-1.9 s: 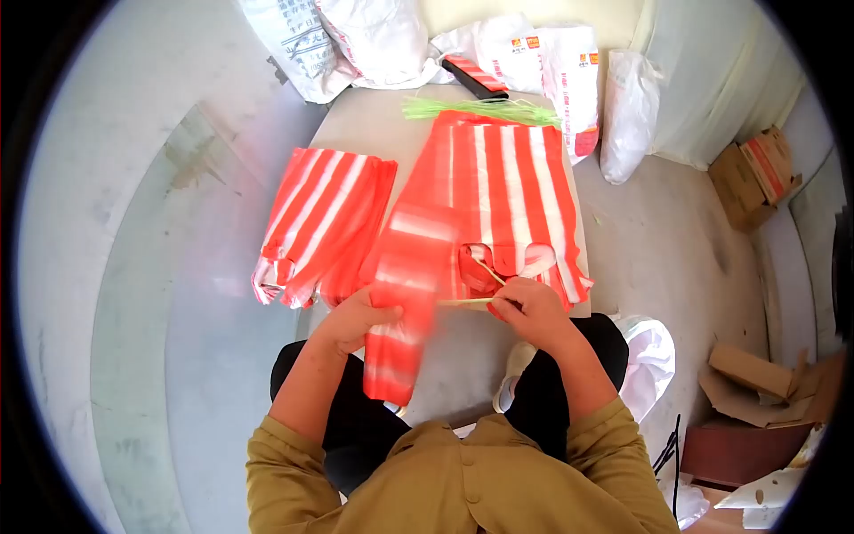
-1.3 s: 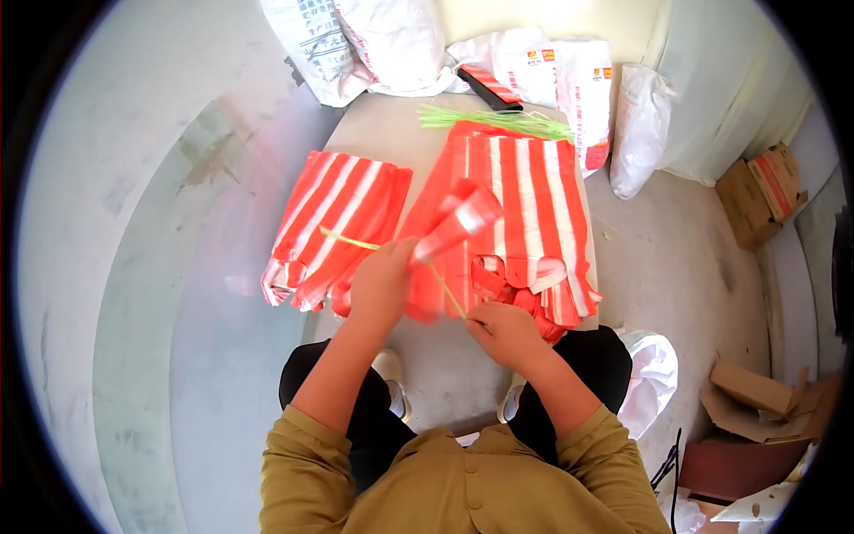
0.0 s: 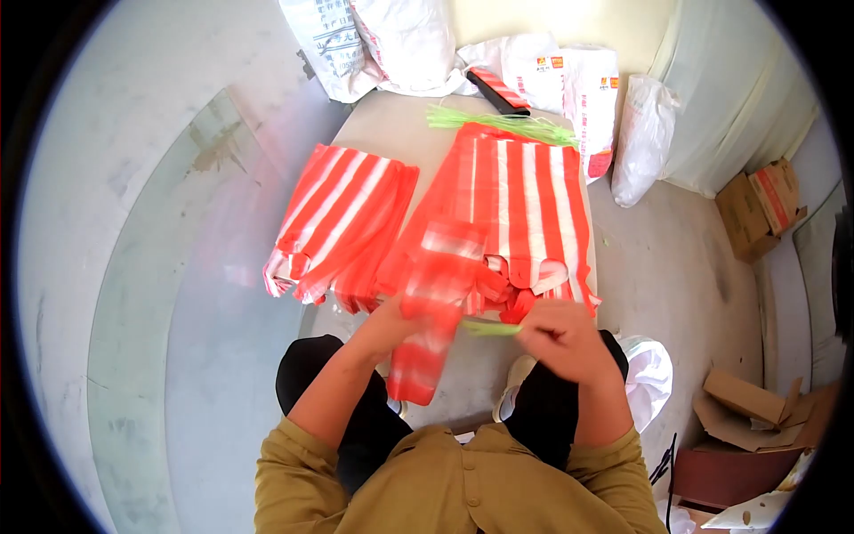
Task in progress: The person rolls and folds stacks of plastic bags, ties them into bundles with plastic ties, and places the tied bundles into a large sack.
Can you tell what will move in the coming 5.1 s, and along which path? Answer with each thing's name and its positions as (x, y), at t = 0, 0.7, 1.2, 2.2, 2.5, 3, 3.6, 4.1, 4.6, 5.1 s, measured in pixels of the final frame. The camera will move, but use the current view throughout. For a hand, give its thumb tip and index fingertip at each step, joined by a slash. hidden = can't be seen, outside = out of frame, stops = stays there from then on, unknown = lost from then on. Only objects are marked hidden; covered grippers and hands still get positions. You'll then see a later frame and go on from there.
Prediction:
rolled bundle of red-and-white striped plastic bags: (434, 314) (438, 328) (444, 302) (450, 277) (448, 277) (447, 278) (446, 281) (445, 281) (435, 281) (437, 279)
yellow-green plastic tie: (480, 326) (451, 317) (419, 327) (436, 253) (461, 268) (452, 267) (441, 267) (444, 277) (432, 281) (421, 281)
left hand: (435, 324)/(439, 301) (428, 339)/(428, 300) (437, 336)/(443, 306) (441, 296)/(456, 281) (443, 287)/(454, 273) (442, 261)/(450, 246) (434, 278)/(431, 282) (436, 274)/(436, 281) (404, 287)/(399, 287) (417, 282)/(411, 289)
right hand: (526, 332)/(528, 334) (482, 325)/(487, 322) (513, 284)/(512, 281) (456, 263)/(452, 260) (440, 287)/(434, 280) (430, 291)/(430, 288) (448, 276)/(440, 268) (440, 284)/(442, 281) (456, 272)/(457, 274) (430, 283)/(437, 289)

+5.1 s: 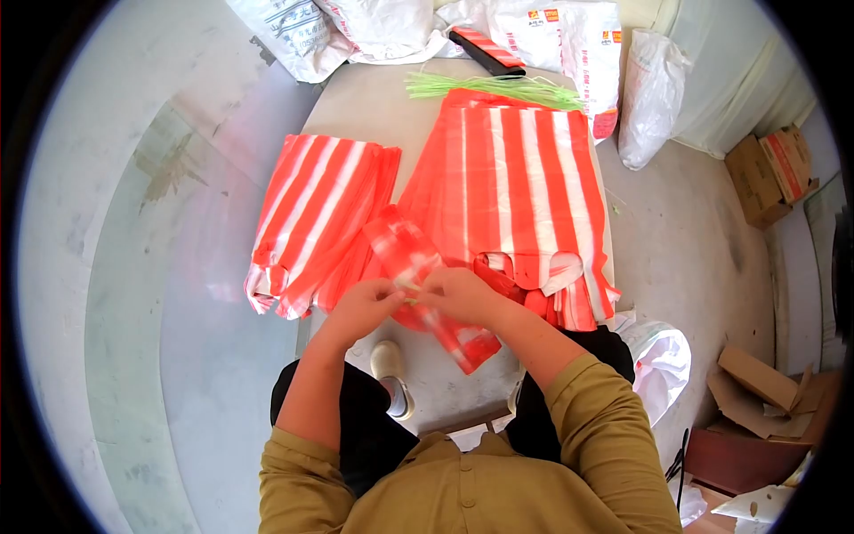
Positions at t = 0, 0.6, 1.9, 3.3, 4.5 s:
rolled bundle of red-and-white striped plastic bags: (428, 290) (428, 289) (428, 292) (503, 346) (616, 375)
yellow-green plastic tie: (410, 294) (437, 276) (416, 292) (513, 379) (615, 376)
left hand: (404, 296)/(399, 304) (418, 295)/(418, 288) (395, 289)/(389, 287) (472, 271)/(494, 247) (437, 337)/(451, 341)
right hand: (420, 296)/(430, 300) (423, 294)/(429, 298) (433, 306)/(433, 291) (515, 382)/(506, 323) (610, 386)/(607, 381)

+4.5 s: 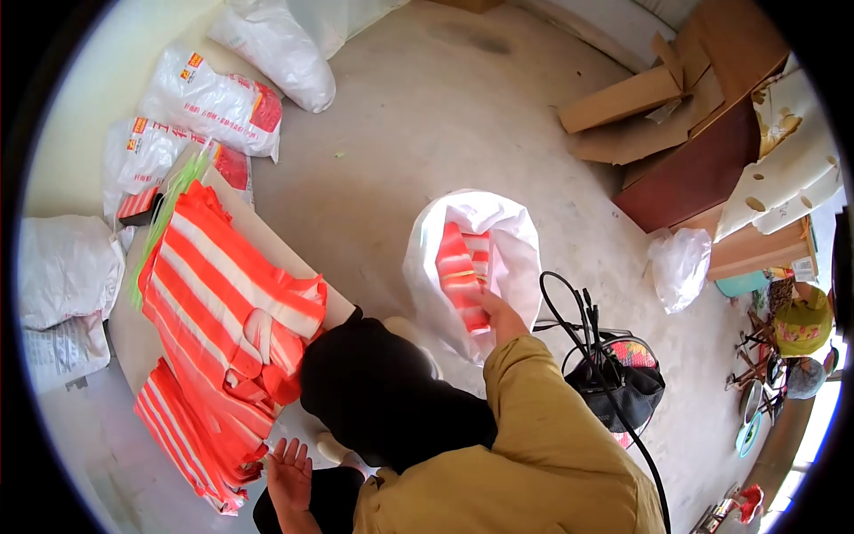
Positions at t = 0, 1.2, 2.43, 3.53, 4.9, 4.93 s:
left hand: (265, 454)/(282, 440) (300, 447)/(311, 440) (326, 448)/(337, 440) (313, 479)/(317, 465) (215, 428)/(195, 418) (212, 428)/(193, 419)
right hand: (463, 295)/(462, 288) (436, 267)/(438, 251) (439, 301)/(437, 292) (221, 365)/(193, 353) (213, 383)/(193, 380) (211, 382)/(192, 380)

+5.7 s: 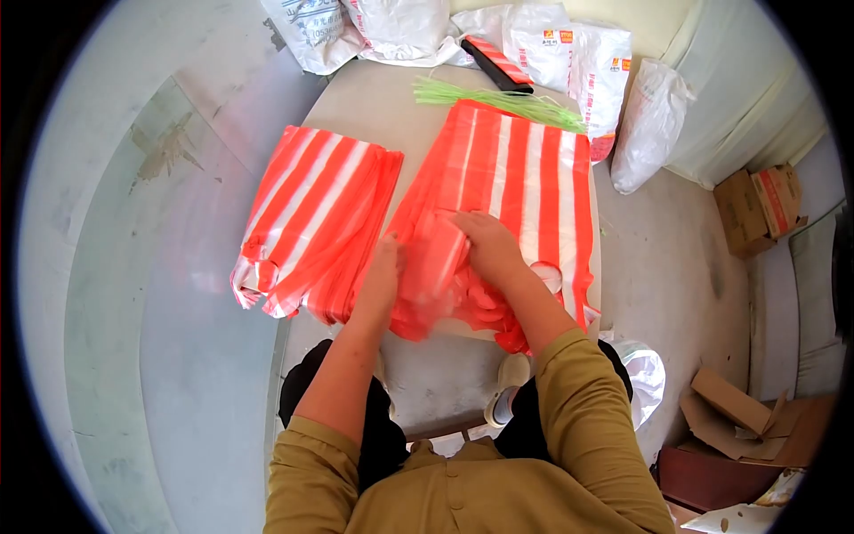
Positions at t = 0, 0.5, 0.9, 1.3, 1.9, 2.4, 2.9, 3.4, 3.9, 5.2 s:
left hand: (384, 234)/(393, 234) (394, 231)/(407, 234) (397, 228)/(405, 232) (432, 253)/(409, 238) (430, 258)/(429, 253) (405, 243)/(399, 230) (437, 257)/(420, 242) (450, 281)/(439, 243) (422, 276)/(418, 246) (408, 242)/(422, 243)
right hand: (471, 236)/(456, 216) (522, 196)/(509, 192) (531, 187)/(512, 185) (513, 195)/(497, 204) (475, 282)/(446, 241) (511, 209)/(507, 200) (512, 205)/(503, 199) (510, 207)/(498, 204) (475, 244)/(476, 237) (447, 282)/(440, 257)

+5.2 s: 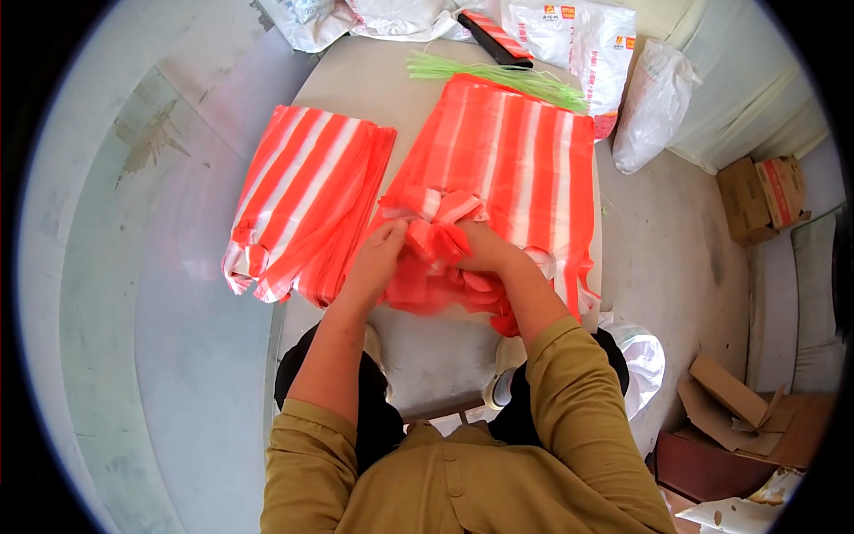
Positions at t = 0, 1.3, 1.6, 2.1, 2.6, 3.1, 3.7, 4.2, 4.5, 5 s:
stack of red-and-white striped plastic bags: (504, 190) (491, 203) (492, 240) (417, 170) (308, 175) (307, 200) (298, 207) (311, 203) (309, 199) (300, 192)
left hand: (399, 223)/(415, 222) (408, 186)/(439, 192) (424, 202)/(420, 192) (358, 107)/(363, 95) (206, 129)/(228, 121) (184, 278)/(207, 256) (253, 277)/(247, 261) (228, 245)/(216, 234) (232, 227)/(226, 210) (303, 228)/(289, 193)
right hand: (441, 263)/(434, 237) (532, 232)/(512, 217) (533, 287)/(508, 266) (453, 214)/(423, 191) (264, 234)/(267, 225) (250, 293)/(238, 285) (328, 225)/(331, 197) (340, 217)/(353, 187) (330, 219)/(349, 189) (325, 193)/(320, 159)

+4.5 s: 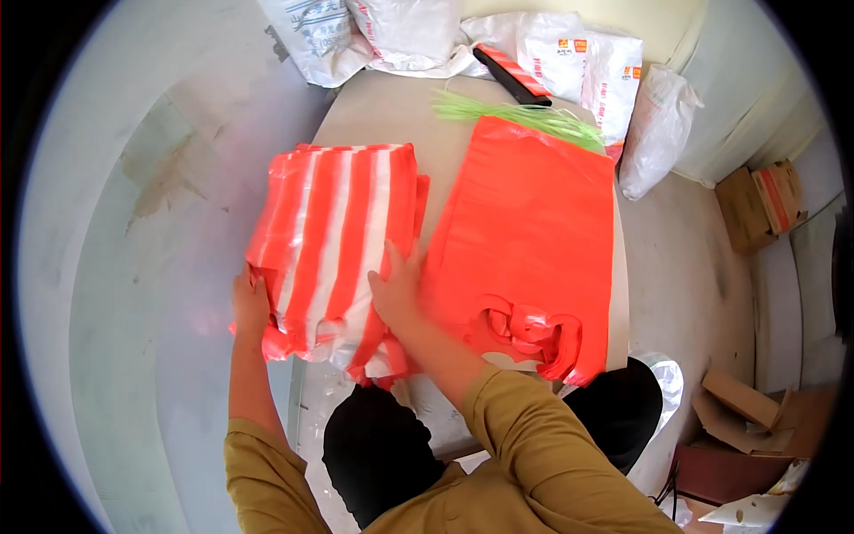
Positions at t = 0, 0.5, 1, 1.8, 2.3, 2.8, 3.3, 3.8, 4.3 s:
stack of plain red plastic bags: (527, 240) (527, 240) (527, 240) (531, 243) (538, 252) (536, 259) (545, 259) (545, 263) (541, 257)
left hand: (257, 278)/(249, 259) (343, 285)/(326, 247) (387, 307)/(377, 260) (416, 322)/(409, 304) (463, 329)/(437, 288) (472, 326)/(431, 289) (485, 379)/(498, 333) (473, 363)/(481, 344) (587, 375)/(578, 346)
right hand: (371, 274)/(388, 242) (367, 248)/(360, 211) (372, 228)/(373, 195) (419, 292)/(424, 285) (560, 288)/(569, 266) (583, 325)/(604, 299) (569, 374)/(579, 345) (589, 362)/(589, 353) (604, 364)/(605, 333)

